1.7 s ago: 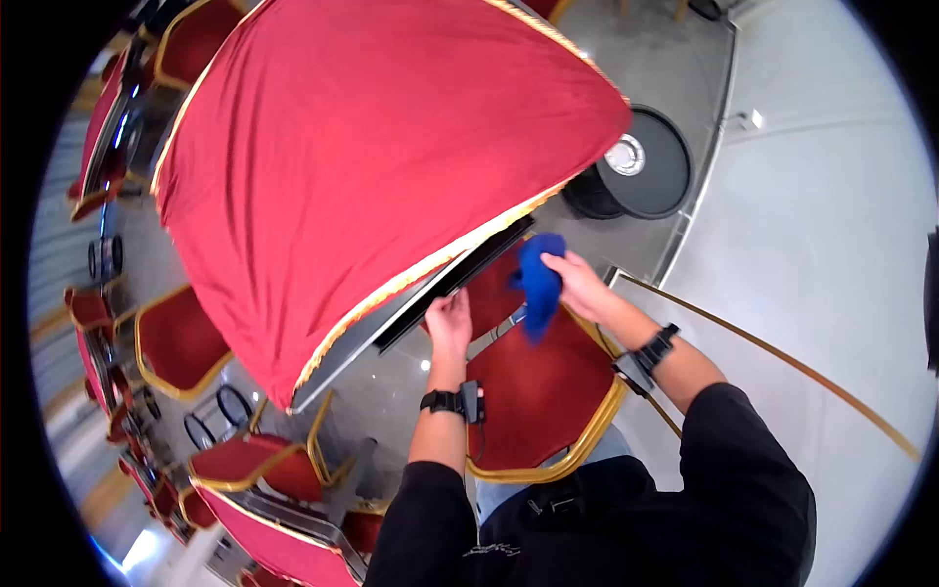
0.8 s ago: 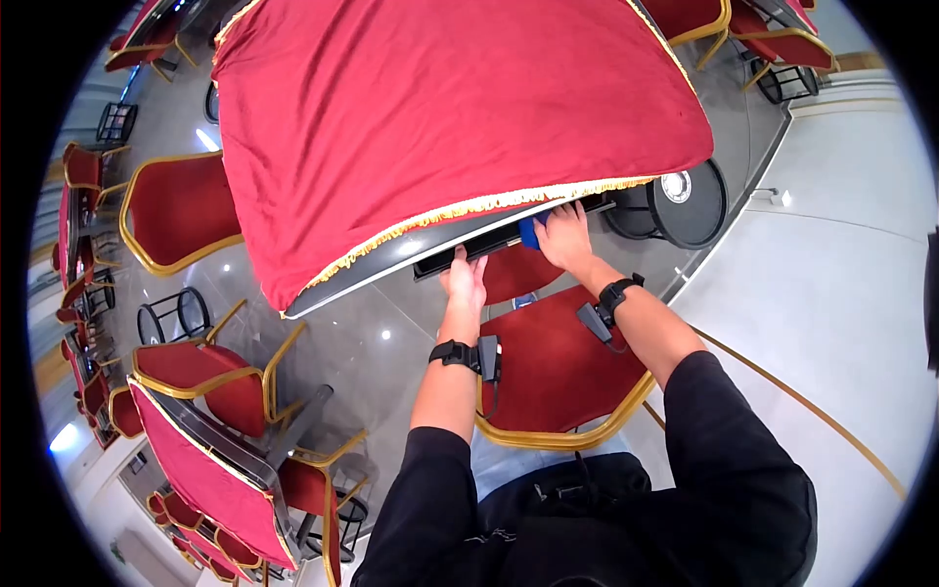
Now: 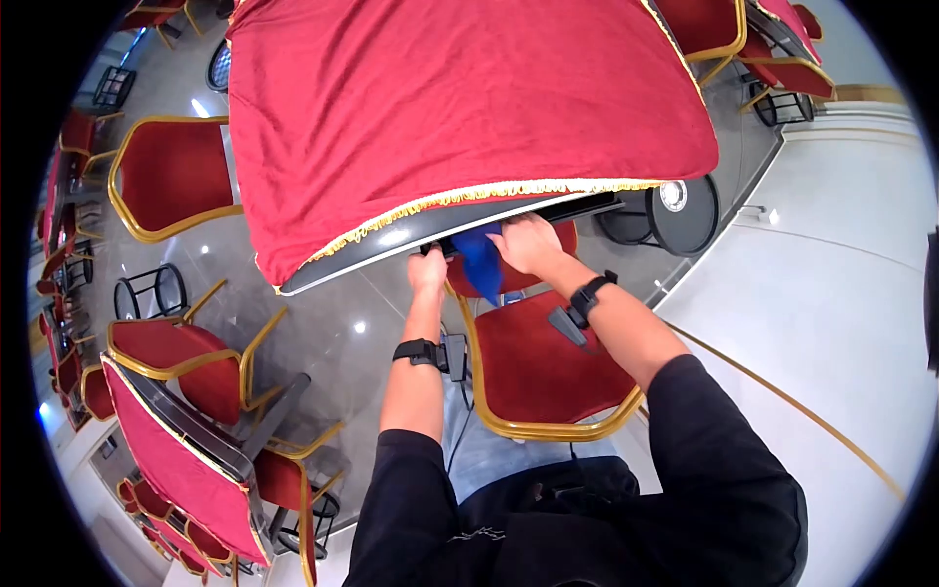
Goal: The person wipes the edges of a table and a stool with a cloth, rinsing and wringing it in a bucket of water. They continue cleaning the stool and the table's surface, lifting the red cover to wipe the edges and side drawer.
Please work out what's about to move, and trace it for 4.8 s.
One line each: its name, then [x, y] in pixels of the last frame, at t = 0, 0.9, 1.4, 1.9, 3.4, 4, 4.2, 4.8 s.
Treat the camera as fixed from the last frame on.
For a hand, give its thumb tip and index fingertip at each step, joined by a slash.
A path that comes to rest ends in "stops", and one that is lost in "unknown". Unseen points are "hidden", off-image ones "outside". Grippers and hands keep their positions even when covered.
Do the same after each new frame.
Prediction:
blue cleaning cloth: [478, 261] [632, 262] [481, 235] [738, 179] [707, 231] [705, 128] [672, 52] [698, 108]
black table side drawer: [514, 223] [519, 225] [530, 209] hidden hidden hidden hidden hidden
left hand: [437, 242]/[439, 253] [459, 242]/[469, 244] [464, 237]/[462, 233] [479, 370]/[461, 366] [413, 298]/[406, 296] [680, 106]/[668, 65] stops
right hand: [488, 238]/[506, 230] [645, 241]/[632, 241] [471, 231]/[478, 212] [743, 191]/[739, 180] [720, 220]/[707, 211] [710, 120]/[688, 112] [678, 46]/[658, 38] [700, 107]/[686, 95]

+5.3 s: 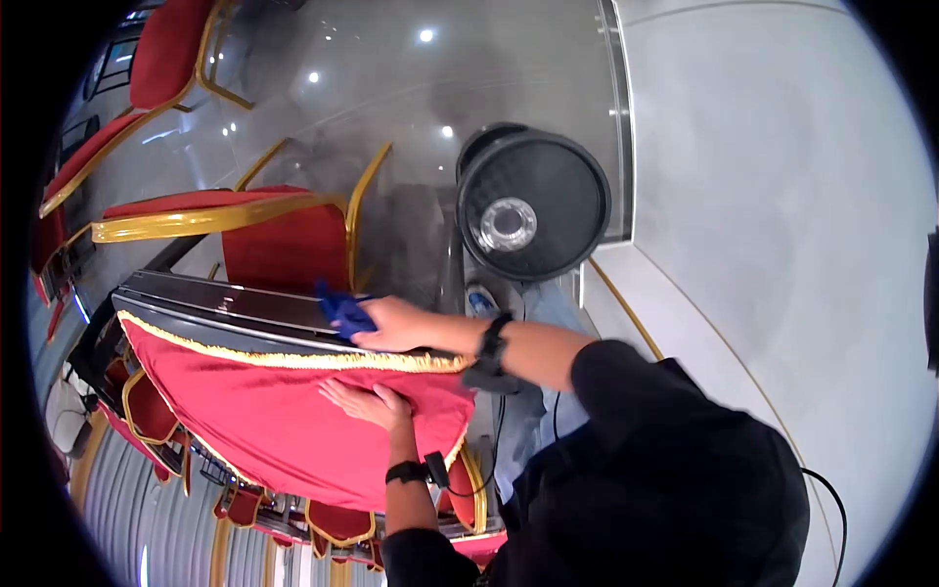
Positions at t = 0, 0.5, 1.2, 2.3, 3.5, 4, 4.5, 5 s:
blue cleaning cloth: [345, 313] [588, 228] [489, 242] [522, 219] [520, 230] [576, 260] [599, 254] [651, 337]
left hand: [376, 378]/[326, 378] [546, 300]/[539, 295] [491, 256]/[471, 250] [518, 242]/[484, 246] [519, 235]/[485, 246] [521, 233]/[488, 244] [542, 365]/[532, 347] [417, 468]/[418, 462]
right hand: [356, 337]/[347, 318] [576, 253]/[583, 222] [509, 261]/[489, 251] [541, 236]/[531, 220] [533, 252]/[520, 243] [579, 269]/[576, 252] [624, 263]/[603, 262] [674, 325]/[656, 321]

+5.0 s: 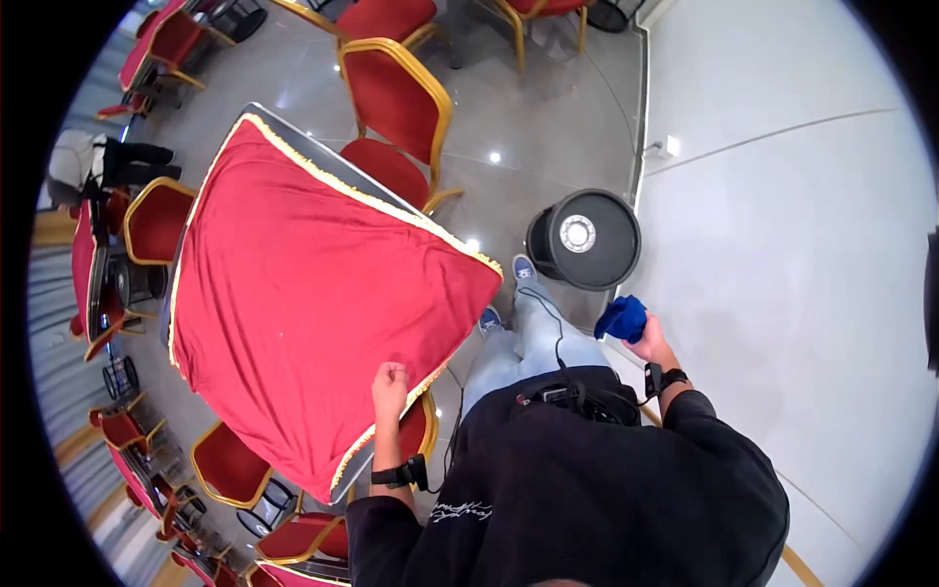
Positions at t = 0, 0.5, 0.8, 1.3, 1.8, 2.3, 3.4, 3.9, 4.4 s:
blue cleaning cloth: [622, 318] [488, 203] [447, 223] [427, 223] [268, 113] [360, 159] [365, 141] [330, 145] [347, 148]
red table cover with gold fringe: [315, 293] [301, 277] [285, 262] [277, 284] [270, 265] [271, 273] [258, 262] stops
black table side drawer: hidden hidden hidden hidden hidden hidden [349, 162] [368, 178] [375, 171]
left hand: [401, 367]/[402, 368] [442, 257]/[401, 250] [413, 249]/[393, 245] [394, 289]/[368, 288] [394, 273]/[373, 295] [389, 285]/[368, 289] [407, 166]/[384, 173] [436, 183]/[399, 192] [432, 181]/[405, 196]
right hand: [639, 307]/[627, 306] [490, 206]/[480, 209] [450, 235]/[435, 213] [426, 238]/[422, 203] [255, 116]/[261, 111] [357, 155]/[356, 174] [362, 148]/[369, 145] [333, 151]/[335, 150] [333, 144]/[332, 146]

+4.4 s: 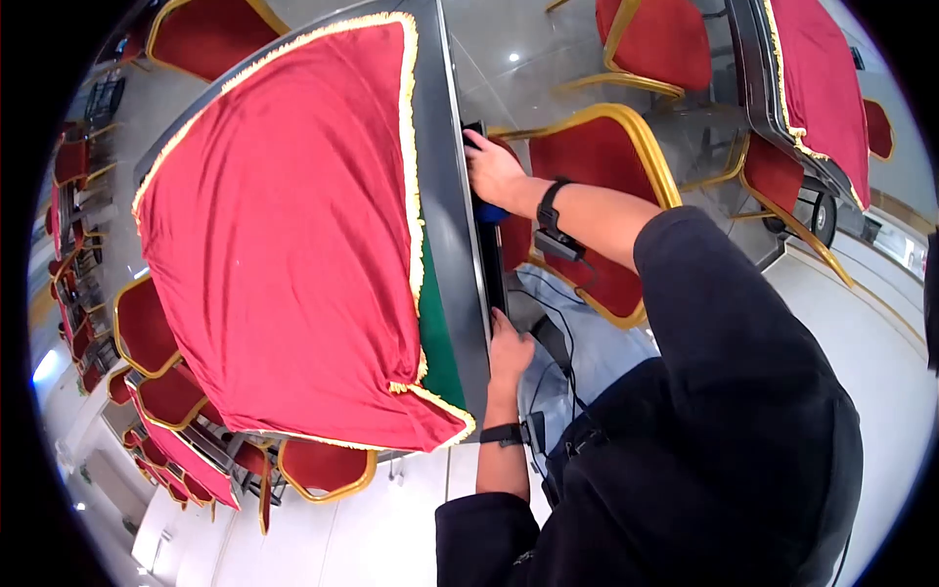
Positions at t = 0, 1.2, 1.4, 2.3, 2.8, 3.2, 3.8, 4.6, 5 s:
blue cleaning cloth: [489, 208] [502, 314] [504, 327] [475, 148] [483, 209] [477, 451] [628, 299] [712, 284] [667, 227]
red table cover with gold fringe: [286, 242] [286, 242] [286, 242] [295, 242] [305, 286] [313, 306] [273, 269] stops
red chair with gold frame: [580, 198] [580, 198] [580, 198] [580, 198] [580, 198] [580, 198] [580, 198] [518, 200] [500, 190]
red chair with gold frame: [653, 41] [653, 41] [653, 41] [653, 41] [653, 41] [653, 41] [653, 41] [653, 41] outside
left hand: [528, 334]/[492, 308] [522, 360]/[498, 330] [525, 364]/[506, 336] [428, 385]/[416, 379] [442, 426]/[426, 422] [449, 446]/[440, 428] [496, 464]/[498, 446] [710, 287]/[700, 268] [670, 248]/[654, 233]
right hand: [479, 187]/[475, 177] [497, 298]/[491, 283] [514, 317]/[509, 311] [474, 142]/[456, 145] [469, 240]/[470, 208] [515, 444]/[502, 447] [682, 266]/[651, 258] [750, 116]/[740, 94] outside

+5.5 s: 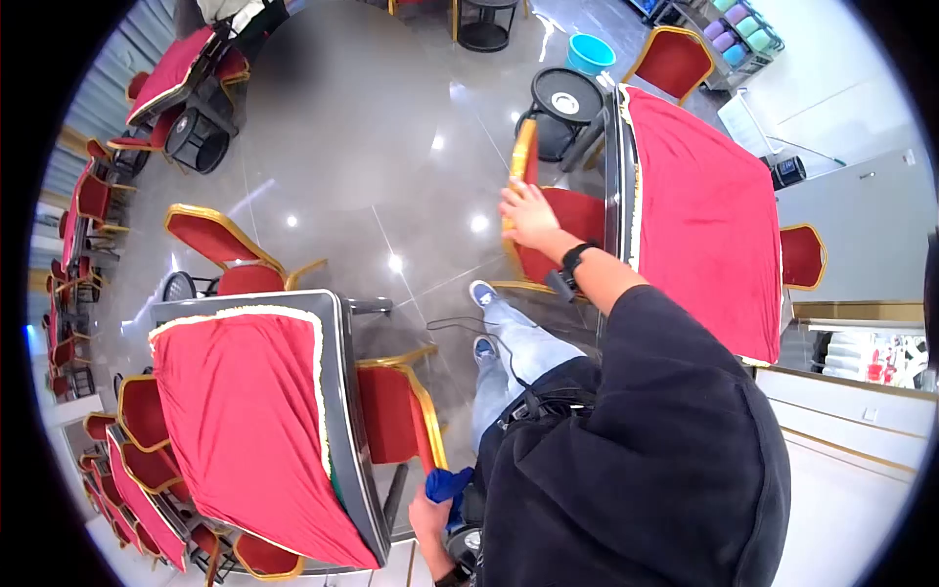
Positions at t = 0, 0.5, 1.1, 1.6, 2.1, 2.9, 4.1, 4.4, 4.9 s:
blue cleaning cloth: [448, 487] [345, 282] [341, 167] [420, 15] [477, 10] outside [391, 90] [325, 99] [201, 149]
turquoise plastic bucket: [588, 56] [588, 56] [588, 56] [588, 56] [590, 58] [597, 30] [410, 22] [319, 55] [220, 129]
red chair with gold frame: [555, 223] [593, 184] [589, 126] hidden hidden hidden hidden hidden hidden
left hand: [453, 497]/[432, 488] [348, 301]/[344, 273] [354, 153]/[344, 165] [424, 17]/[416, 19] outside/[466, 0] outside [392, 85]/[387, 96] [326, 92]/[316, 109] [206, 140]/[201, 148]
right hand: [509, 236]/[505, 210] [583, 193]/[590, 193] [535, 97]/[531, 100] [582, 42]/[575, 43] [594, 75]/[587, 76] [607, 42]/[602, 43] [415, 13]/[424, 15] [320, 50]/[326, 48] [223, 119]/[225, 116]

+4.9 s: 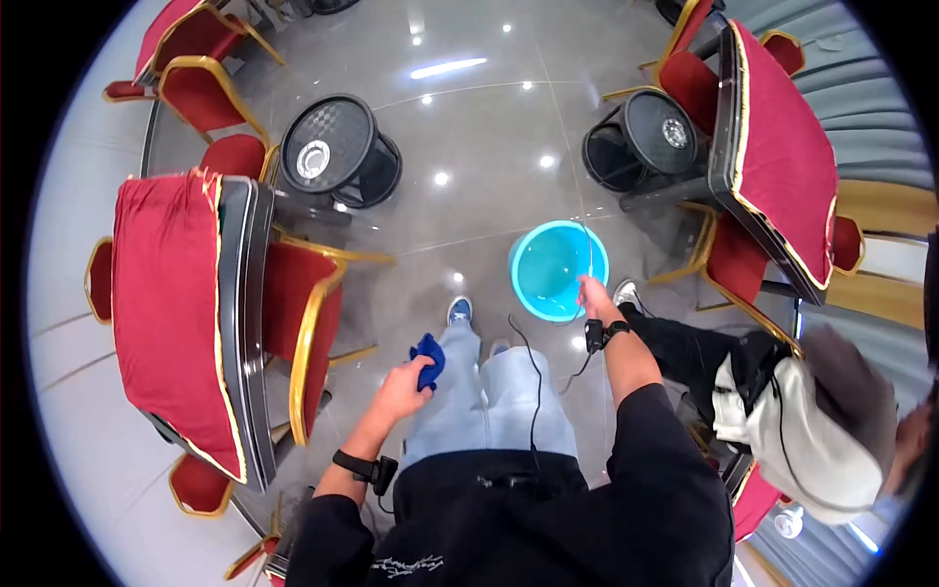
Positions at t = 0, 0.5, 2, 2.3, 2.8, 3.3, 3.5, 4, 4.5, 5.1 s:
blue cleaning cloth: [427, 361] [462, 211] [519, 211] [520, 200] [531, 202] [525, 198] [530, 197] [529, 192] stops
turquoise plastic bucket: [559, 270] [539, 177] [530, 197] stops
left hand: [429, 392]/[429, 363] [459, 220]/[459, 210] [495, 205]/[499, 206] [510, 189]/[508, 200] [521, 204]/[526, 204] [526, 193]/[533, 200] [529, 187]/[535, 196] [533, 186]/[535, 190] [538, 203]/[537, 201] [534, 175]/[536, 195]
right hand: [576, 279]/[579, 284] [545, 188]/[548, 192] [518, 214]/[526, 206] [519, 199]/[520, 199] [532, 186]/[531, 198] [527, 188]/[532, 182] [527, 188]/[534, 190] [528, 182]/[532, 183] [524, 198]/[520, 201] [521, 185]/[527, 179]

